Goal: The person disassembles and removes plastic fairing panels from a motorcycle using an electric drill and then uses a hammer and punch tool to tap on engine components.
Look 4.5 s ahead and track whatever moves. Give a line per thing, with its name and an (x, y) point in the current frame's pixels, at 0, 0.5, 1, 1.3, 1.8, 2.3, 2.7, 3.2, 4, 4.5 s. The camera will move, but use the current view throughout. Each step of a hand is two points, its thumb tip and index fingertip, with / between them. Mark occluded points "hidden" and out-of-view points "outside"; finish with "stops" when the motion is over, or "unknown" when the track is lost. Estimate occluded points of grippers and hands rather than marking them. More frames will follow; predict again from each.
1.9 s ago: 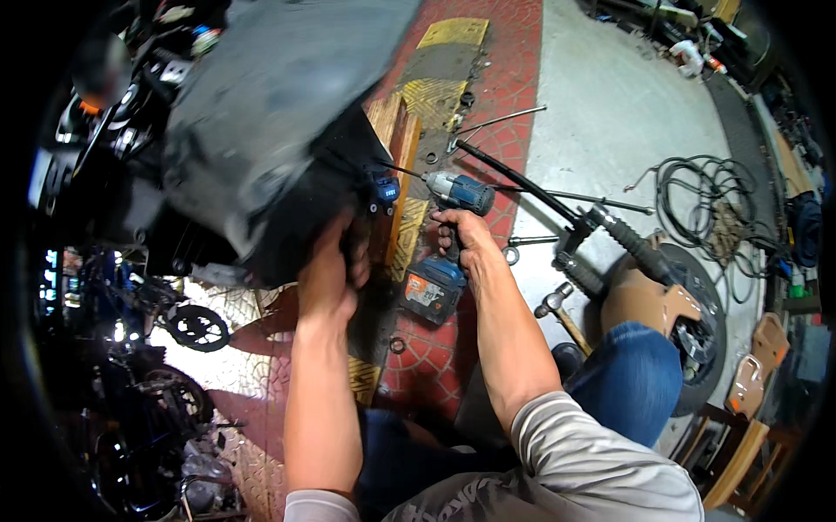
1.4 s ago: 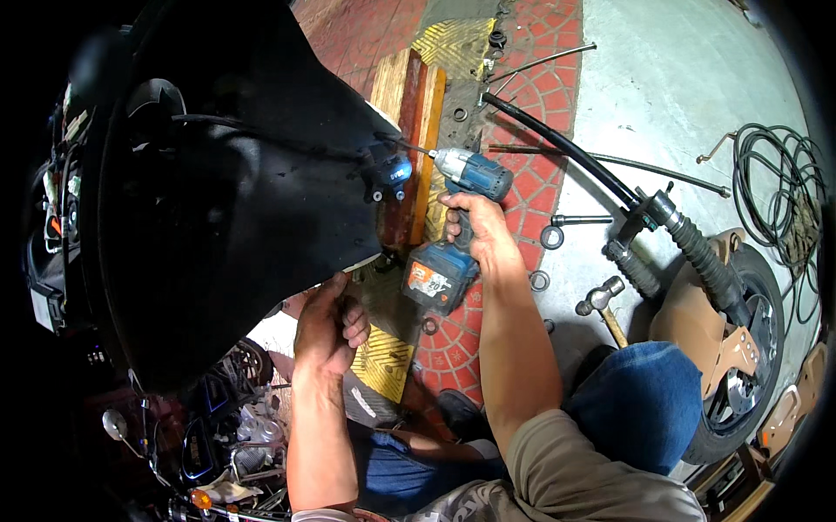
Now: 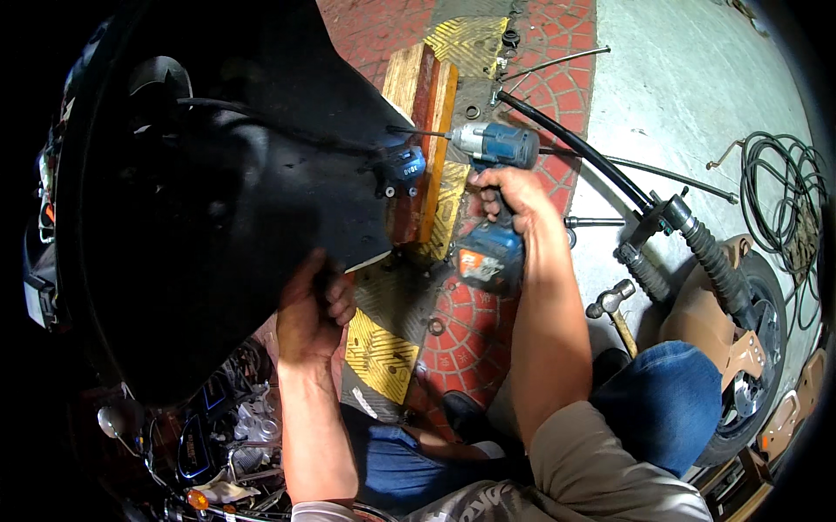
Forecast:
blue cordless impact driver: (496, 176) (503, 144) (506, 149) (506, 159) (505, 162) (512, 158) (510, 153) (505, 168) (486, 173) (503, 177)
left hand: (316, 253)/(334, 268) (343, 233)/(361, 248) (389, 195)/(399, 199) (419, 126)/(427, 139) (422, 128)/(427, 141) (428, 124)/(416, 140) (422, 130)/(406, 137) (422, 132)/(392, 135) (419, 134)/(381, 143) (436, 133)/(417, 148)
right hand: (476, 178)/(478, 183) (481, 152)/(487, 155) (482, 153)/(493, 157) (481, 167)/(493, 171) (484, 169)/(486, 173) (494, 162)/(497, 167) (491, 161)/(494, 165) (490, 171)/(484, 176) (476, 173)/(469, 178) (492, 175)/(486, 180)

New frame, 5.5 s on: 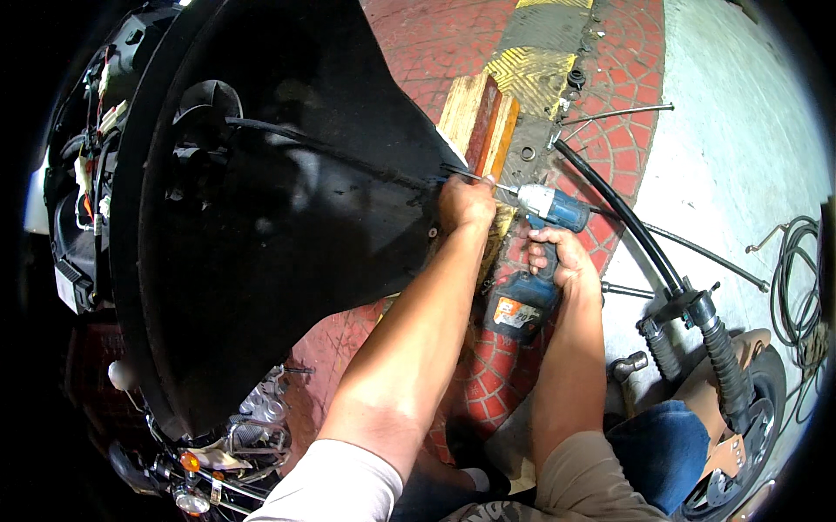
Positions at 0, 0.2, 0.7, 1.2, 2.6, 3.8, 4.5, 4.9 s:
blue cordless impact driver: (546, 235) (551, 227) (549, 225) (552, 229) (567, 226) hidden hidden hidden
black plastic inner fender panel: (261, 209) (261, 209) (261, 209) (261, 209) (261, 209) (261, 209) (304, 212) (326, 197)
left hand: (488, 178)/(475, 188) (488, 180)/(473, 182) (490, 182)/(472, 182) (484, 182)/(460, 180) (384, 147)/(397, 145) (442, 349)/(475, 390) (293, 391)/(321, 408) (261, 368)/(313, 392)
right hand: (535, 231)/(527, 235) (540, 226)/(536, 230) (540, 224)/(535, 229) (543, 228)/(538, 229) (540, 243)/(544, 224) unknown

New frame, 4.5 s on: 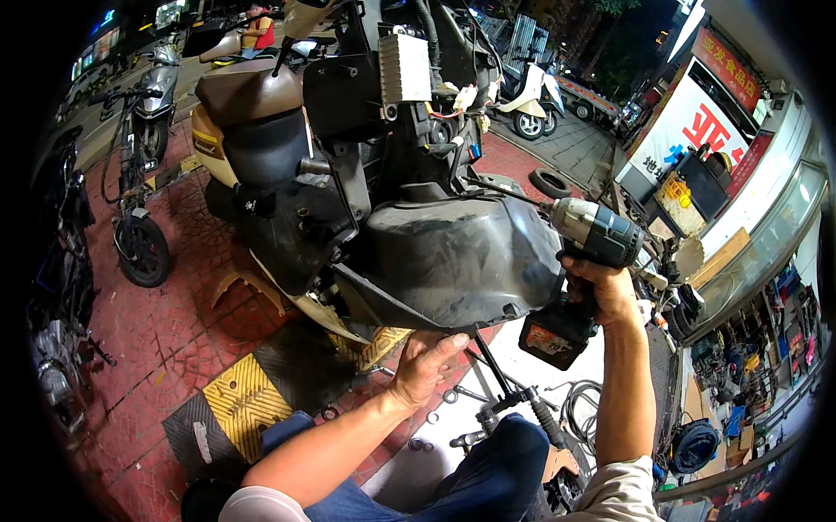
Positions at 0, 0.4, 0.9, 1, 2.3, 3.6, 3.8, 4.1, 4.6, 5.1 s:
blue cordless impact driver: (585, 258) (588, 261) (597, 255) (599, 249) (600, 227) (650, 289) (648, 316) (655, 337) (790, 361) (811, 220)
black plastic inner fender panel: (457, 265) (456, 265) (458, 266) (460, 265) (472, 246) stops
left hand: (460, 338)/(446, 360) (436, 320)/(456, 346) (428, 308)/(464, 334) (441, 313)/(471, 344) (435, 272)/(408, 288) (528, 157)/(537, 171) (564, 168)/(584, 187) (554, 187)/(570, 207) (745, 138)/(756, 166) (711, 148)/(731, 159)
right hand: (565, 264)/(572, 254) (569, 261)/(574, 255) (574, 262)/(578, 252) (577, 258)/(580, 244) (577, 241)/(585, 236) (629, 301)/(626, 285) (634, 326)/(623, 315) (631, 353)/(636, 329) (786, 388)/(781, 357) (811, 211)/(804, 217)

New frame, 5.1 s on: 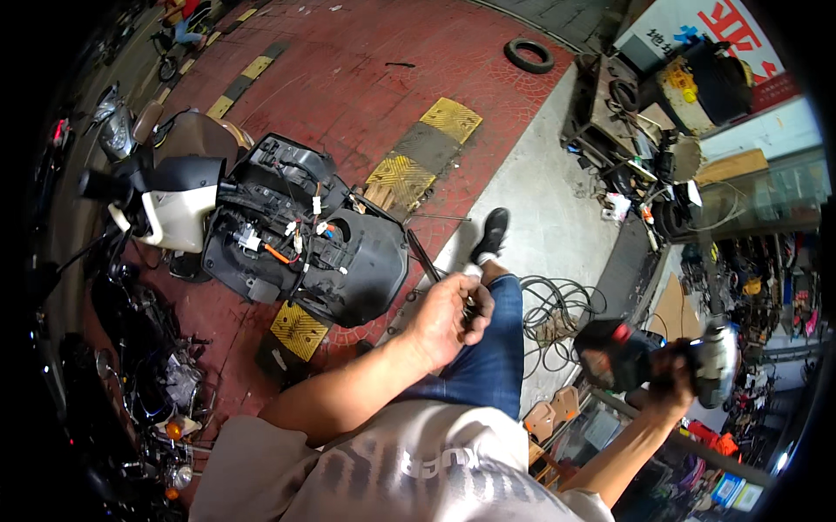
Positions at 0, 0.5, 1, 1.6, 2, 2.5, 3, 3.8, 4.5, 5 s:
blue cordless impact driver: (673, 363) (625, 86) (505, 108) (440, 207) (422, 229) (413, 233) (405, 236) (408, 231) (408, 235) (405, 237)
left hand: (470, 276)/(481, 298) (508, 88)/(525, 104) (473, 55)/(479, 73) (410, 199)/(418, 204) (395, 228)/(400, 233) (397, 230)/(399, 233) unknown
right hand: (679, 359)/(677, 343) (607, 93)/(600, 89) (520, 131)/(489, 121) (454, 210)/(437, 207) (434, 229)/(415, 226) (425, 233)/(405, 226) (421, 232)/(401, 225) (421, 231)/(404, 225) (422, 238)/(406, 233) (423, 244)/(404, 241)

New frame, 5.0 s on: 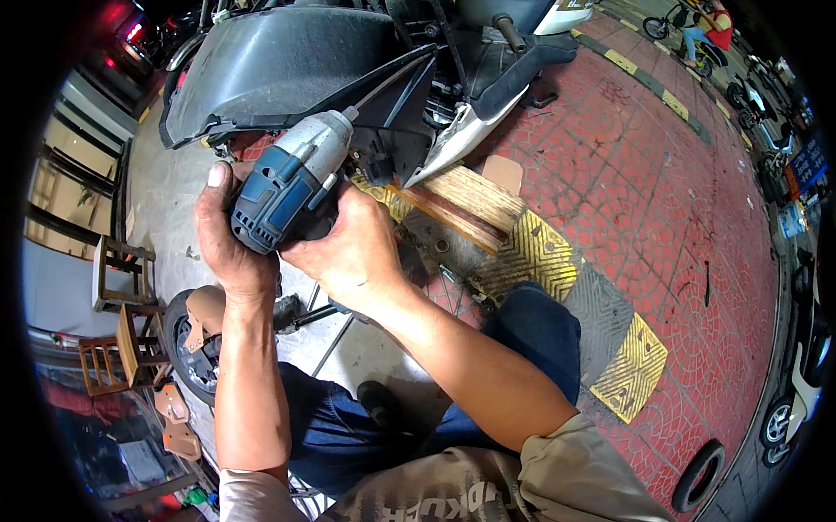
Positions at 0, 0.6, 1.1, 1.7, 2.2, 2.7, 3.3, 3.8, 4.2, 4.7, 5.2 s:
blue cordless impact driver: (298, 185) (303, 205) (288, 209) (294, 220) (325, 283) (405, 332) (489, 277) (477, 267) stops
left hand: (209, 169)/(260, 173) (220, 173)/(247, 185) (401, 59)/(410, 42) (398, 74)/(403, 65) (408, 81)/(400, 65) (398, 126)/(407, 152) (386, 179)/(398, 180) (421, 182)/(433, 180) (426, 179)/(436, 176) (425, 178)/(437, 176) (416, 175)/(421, 175)
right hand: (283, 244)/(312, 199) (301, 249)/(332, 201) (289, 258)/(313, 211) (306, 265)/(337, 200) (343, 312)/(351, 256) (428, 350)/(418, 290) (470, 270)/(477, 270) (468, 251)/(468, 258) (471, 252)/(467, 256) (471, 252)/(464, 257) (468, 255)/(459, 263)

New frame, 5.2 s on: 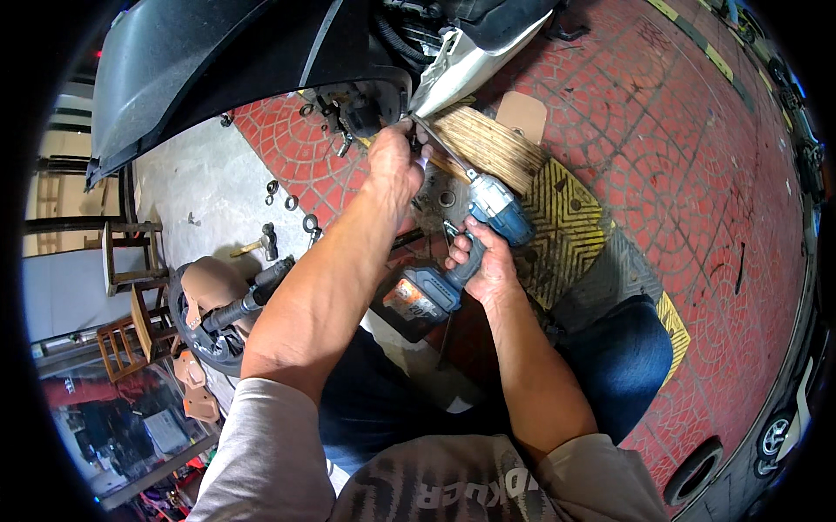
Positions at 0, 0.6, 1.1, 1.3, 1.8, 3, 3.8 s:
blue cordless impact driver: (477, 239) (492, 243) (513, 246) (501, 243) (463, 259) (407, 263) (415, 270)
black plastic inner fender panel: (216, 55) (216, 55) (216, 55) (216, 55) (216, 55) (201, 52) (209, 100)
left hand: (408, 120)/(414, 120) (418, 114)/(424, 115) (400, 150)/(412, 151) (374, 157)/(387, 153) (370, 169)/(371, 173) (116, 143)/(140, 111) (131, 205)/(149, 166)
right hand: (471, 219)/(461, 227) (487, 219)/(474, 226) (494, 243)/(497, 237) (478, 245)/(486, 236) (457, 268)/(465, 256) (385, 273)/(392, 255) (395, 284)/(405, 263)

